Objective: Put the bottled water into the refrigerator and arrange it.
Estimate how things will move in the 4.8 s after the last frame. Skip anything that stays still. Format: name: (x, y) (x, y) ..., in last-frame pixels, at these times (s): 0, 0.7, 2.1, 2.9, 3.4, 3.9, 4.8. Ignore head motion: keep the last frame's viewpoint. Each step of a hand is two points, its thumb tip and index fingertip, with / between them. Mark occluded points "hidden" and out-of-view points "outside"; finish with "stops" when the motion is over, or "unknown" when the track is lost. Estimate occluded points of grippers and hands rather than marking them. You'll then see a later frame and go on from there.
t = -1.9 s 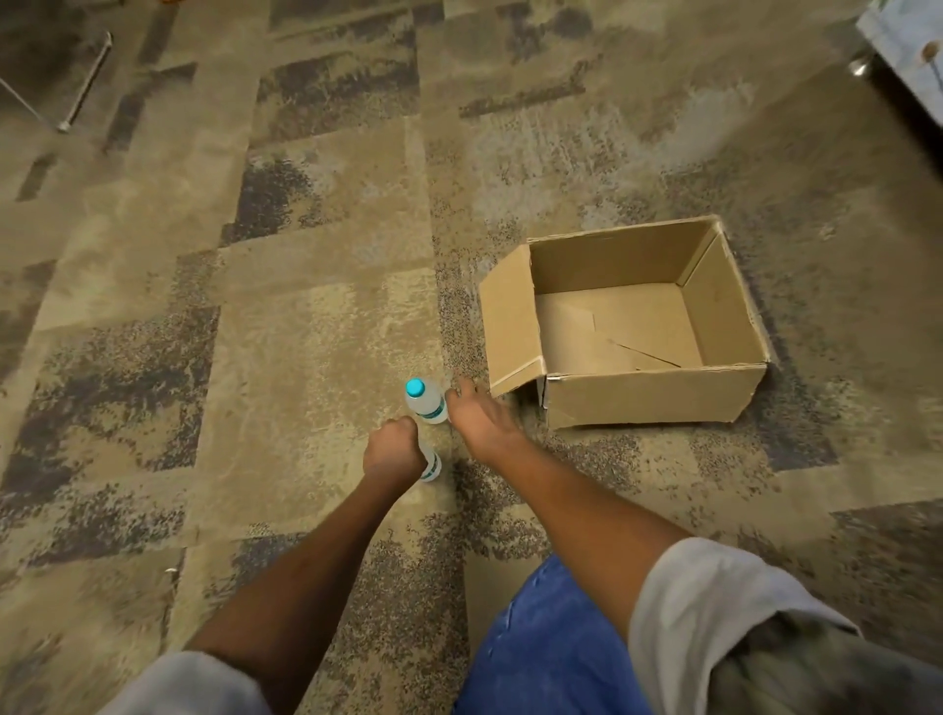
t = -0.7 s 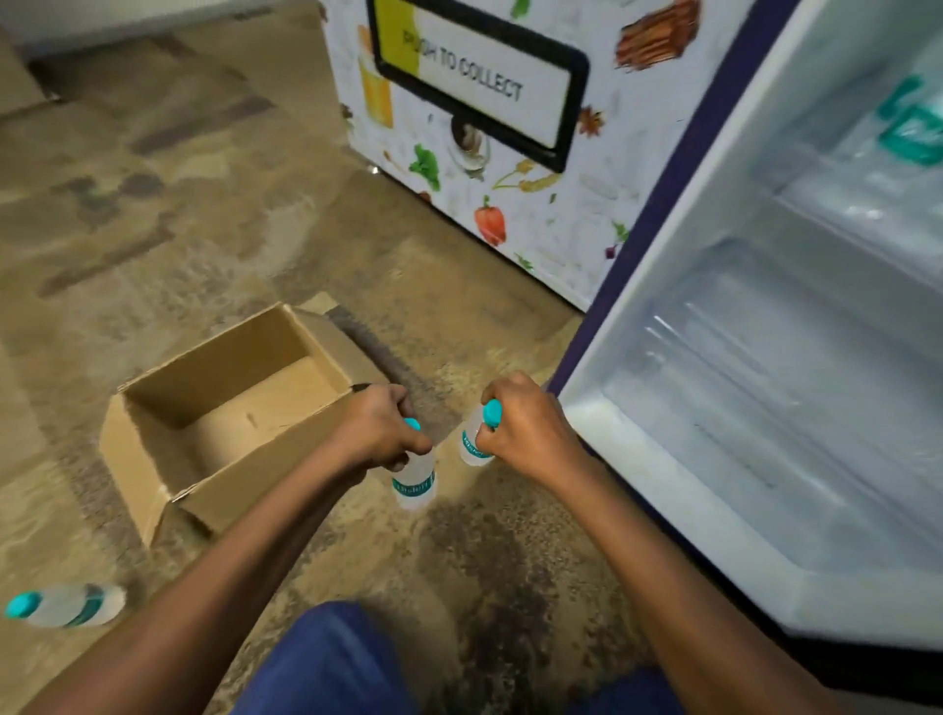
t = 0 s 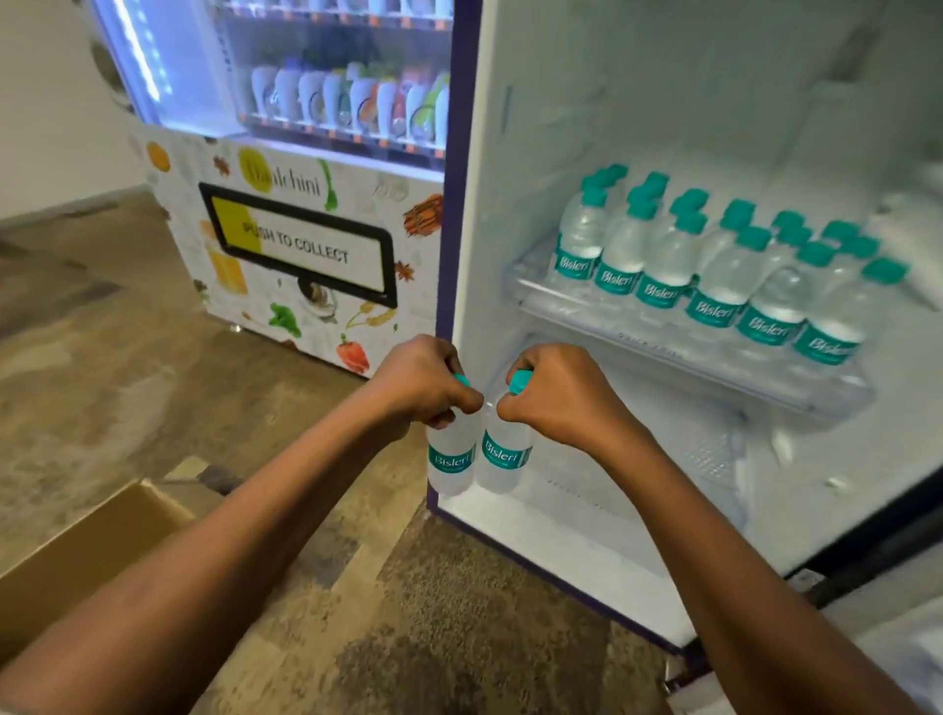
small water bottle with teal cap: (452, 444) (617, 239) (718, 136) (683, 203) (671, 216) (672, 213) hidden
small water bottle with teal cap: (507, 438) (706, 211) (775, 126) (727, 211) (716, 224) (713, 229) hidden
left hand: (481, 403)/(469, 384) (668, 154)/(643, 148) (768, 90)/(744, 80) (722, 190)/(708, 173) (710, 202)/(697, 185) (711, 206)/(702, 185) (656, 186)/(670, 113)
right hand: (494, 402)/(508, 374) (708, 136)/(731, 131) (775, 79)/(797, 82) (719, 175)/(739, 175) (710, 193)/(729, 194) (709, 207)/(727, 205) (671, 176)/(692, 116)

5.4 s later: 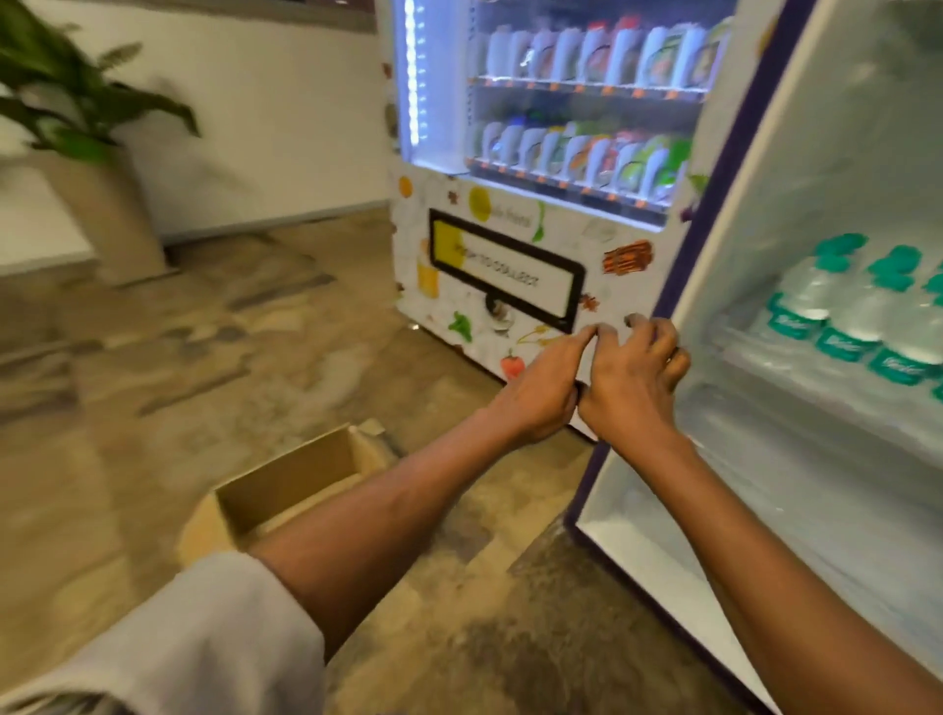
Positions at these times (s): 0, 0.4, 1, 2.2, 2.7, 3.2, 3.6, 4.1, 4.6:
small water bottle with teal cap: hidden (76, 682) (76, 682) (220, 610) (422, 492) (645, 359) (821, 274) outside outside
left hand: (574, 383)/(582, 328) (304, 493)/(327, 432) (107, 681)/(113, 607) (220, 635)/(241, 615) (409, 523)/(424, 501) (616, 382)/(627, 374) (755, 301)/(797, 276) outside outside
right hand: (584, 385)/(606, 333) (344, 483)/(346, 436) (154, 633)/(137, 598) (234, 622)/(247, 597) (420, 499)/(429, 485) (625, 352)/(639, 344) (796, 259)/(813, 260) outside outside

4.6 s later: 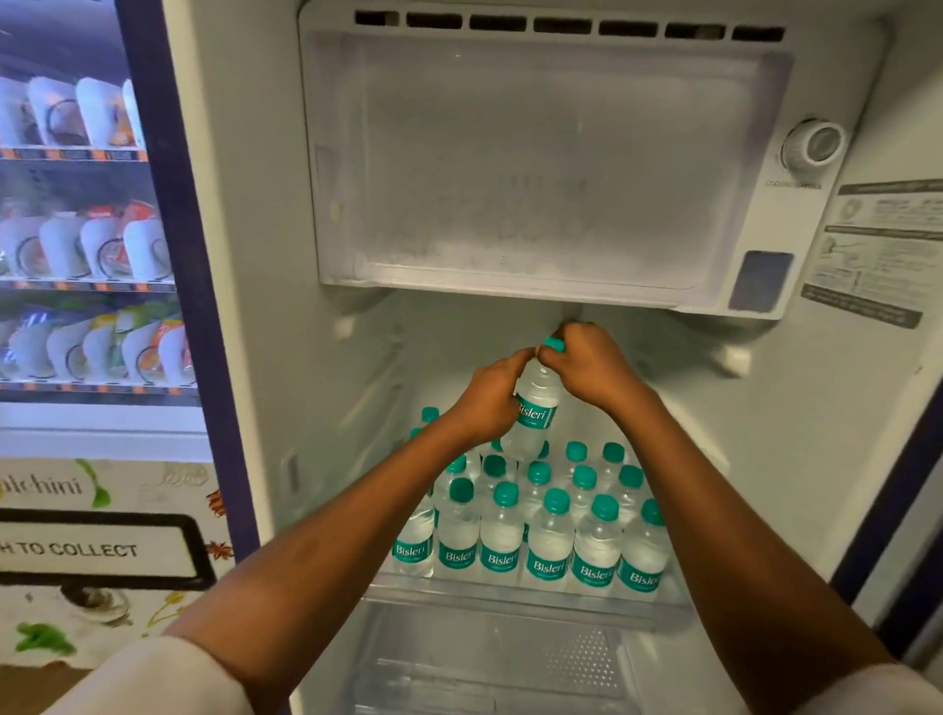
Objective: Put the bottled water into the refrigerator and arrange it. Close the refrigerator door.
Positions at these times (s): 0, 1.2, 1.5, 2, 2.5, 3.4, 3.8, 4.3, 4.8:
small water bottle with teal cap: (535, 402) (567, 429) (563, 437) (560, 444) (558, 448) hidden hidden hidden hidden
left hand: (523, 395)/(534, 347) (545, 428)/(556, 401) (545, 434)/(556, 411) (548, 430)/(556, 413) (548, 430)/(554, 402) (460, 467)/(454, 427) (369, 602)/(380, 537) (334, 629)/(362, 560) (446, 556)/(455, 480)
right hand: (538, 347)/(552, 349) (558, 393)/(571, 389) (557, 406)/(569, 401) (555, 421)/(566, 417) (549, 431)/(563, 422) (479, 445)/(495, 414) (401, 571)/(433, 521) (387, 624)/(427, 551) (461, 576)/(483, 504)

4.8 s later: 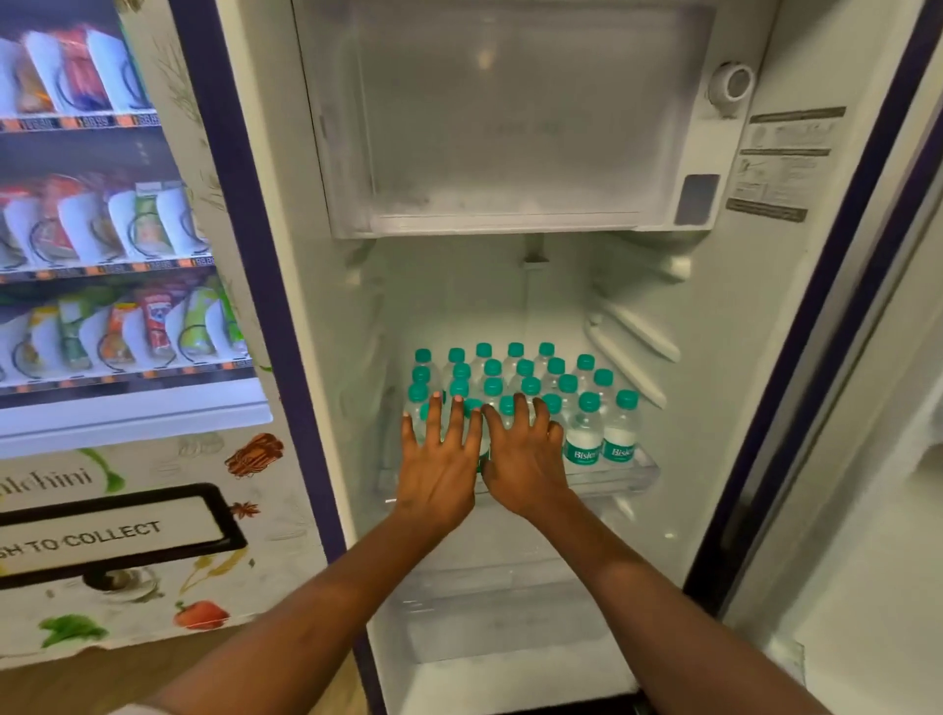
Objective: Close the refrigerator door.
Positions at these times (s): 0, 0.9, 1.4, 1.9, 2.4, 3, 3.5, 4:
purple refrigerator door: (869, 545) (869, 545) (869, 545) (869, 545) outside hidden hidden hidden
left hand: (473, 459)/(472, 397) (876, 525)/(907, 228) outside unknown
right hand: (485, 473)/(493, 415) outside/(916, 285) unknown

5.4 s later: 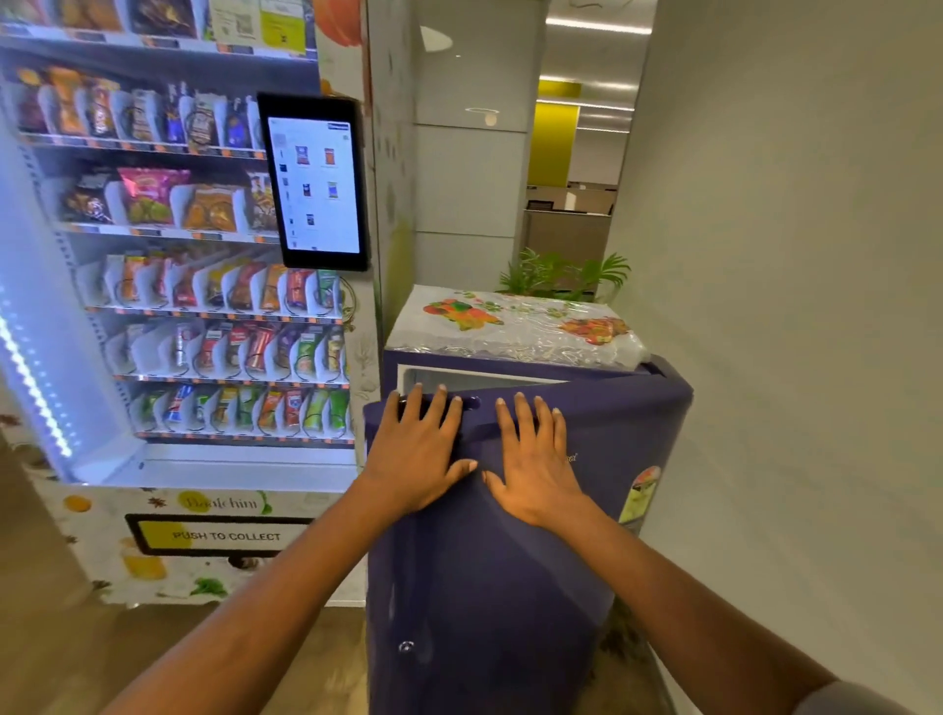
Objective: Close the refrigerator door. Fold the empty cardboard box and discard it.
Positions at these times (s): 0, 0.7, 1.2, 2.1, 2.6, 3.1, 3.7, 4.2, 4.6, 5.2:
purple refrigerator door: (508, 568) (528, 520) (530, 500) (526, 612) stops
left hand: (479, 455)/(456, 391) (443, 445)/(428, 365) (435, 434)/(428, 359) (289, 540)/(244, 458) (92, 709)/(24, 623) outside outside outside outside outside
right hand: (483, 471)/(502, 401) (463, 429)/(483, 370) (460, 422)/(481, 365) (297, 515)/(312, 445) (98, 646)/(112, 563) outside/(117, 712) outside outside outside outside

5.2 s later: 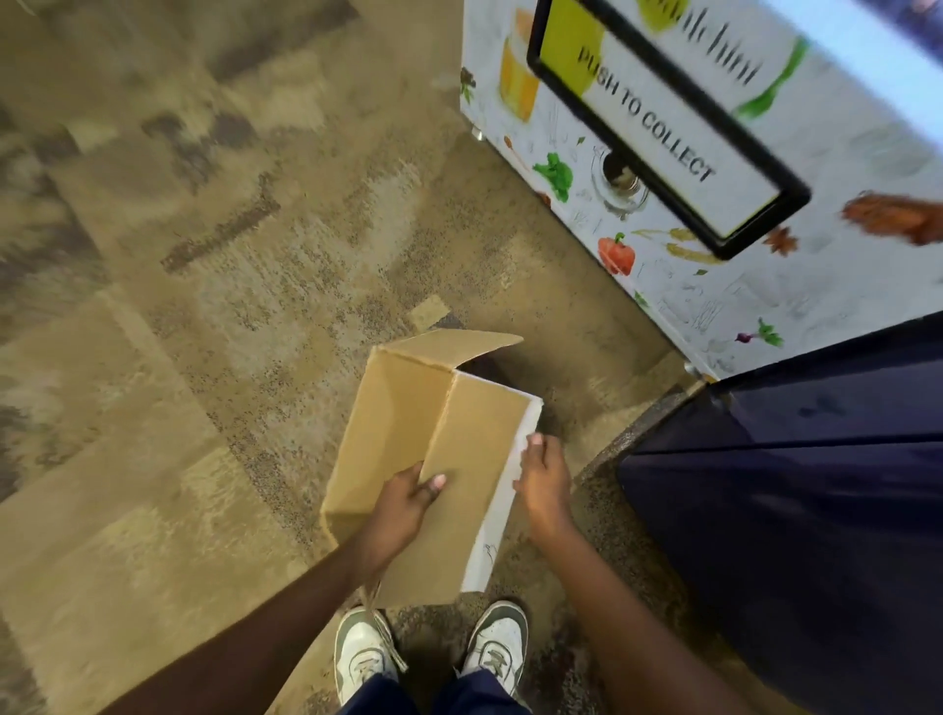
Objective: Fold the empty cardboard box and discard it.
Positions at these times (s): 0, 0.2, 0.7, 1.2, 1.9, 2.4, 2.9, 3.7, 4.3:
empty cardboard box: (435, 464) (428, 457) (399, 405) (262, 518) hidden hidden hidden hidden hidden
left hand: (440, 476)/(450, 468) (431, 452)/(438, 448) outside/(341, 336) unknown
right hand: (528, 437)/(518, 443) (530, 436)/(532, 433) (465, 371)/(531, 346) unknown

